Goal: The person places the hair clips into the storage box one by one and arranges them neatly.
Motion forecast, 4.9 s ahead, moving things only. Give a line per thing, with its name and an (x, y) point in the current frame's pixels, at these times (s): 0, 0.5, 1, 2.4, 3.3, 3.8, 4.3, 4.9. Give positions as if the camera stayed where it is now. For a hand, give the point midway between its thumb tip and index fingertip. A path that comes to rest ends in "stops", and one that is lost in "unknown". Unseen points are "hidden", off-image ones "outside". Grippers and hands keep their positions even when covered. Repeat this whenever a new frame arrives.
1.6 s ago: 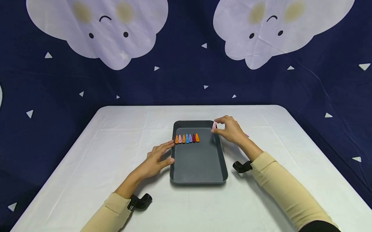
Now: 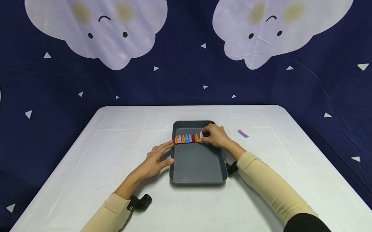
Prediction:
right hand: (201, 136) (200, 138) (200, 138) (200, 133) (216, 124) (233, 123) (241, 126) (240, 132)

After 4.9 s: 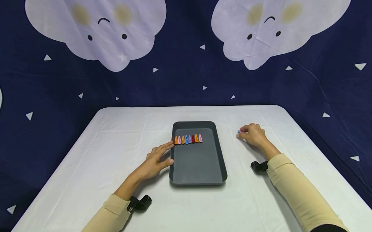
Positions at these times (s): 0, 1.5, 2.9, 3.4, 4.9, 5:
bright pink hair clip: (241, 131) (242, 134) (241, 133) (233, 130) (209, 132) (208, 132)
right hand: (240, 132) (244, 133) (241, 133) (234, 129) (209, 131) (208, 132)

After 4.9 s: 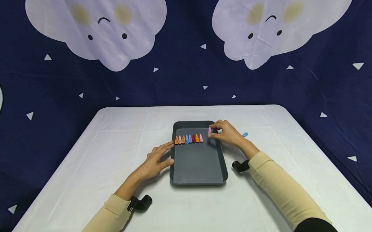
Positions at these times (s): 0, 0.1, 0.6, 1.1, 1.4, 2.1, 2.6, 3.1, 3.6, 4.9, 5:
bright pink hair clip: (210, 131) (209, 132) (206, 134) (205, 136) stops
right hand: (209, 131) (208, 132) (206, 134) (204, 136) (204, 137) (205, 137) (205, 137) (206, 133) (215, 126) (241, 128) (241, 129)

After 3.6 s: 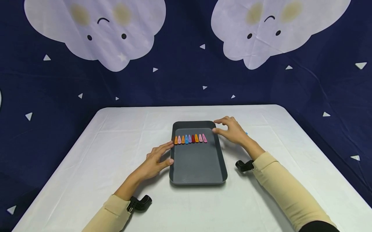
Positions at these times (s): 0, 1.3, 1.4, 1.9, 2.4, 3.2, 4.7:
right hand: (214, 126) (240, 128) (241, 130) (242, 134) (240, 137) (245, 135) (241, 134)

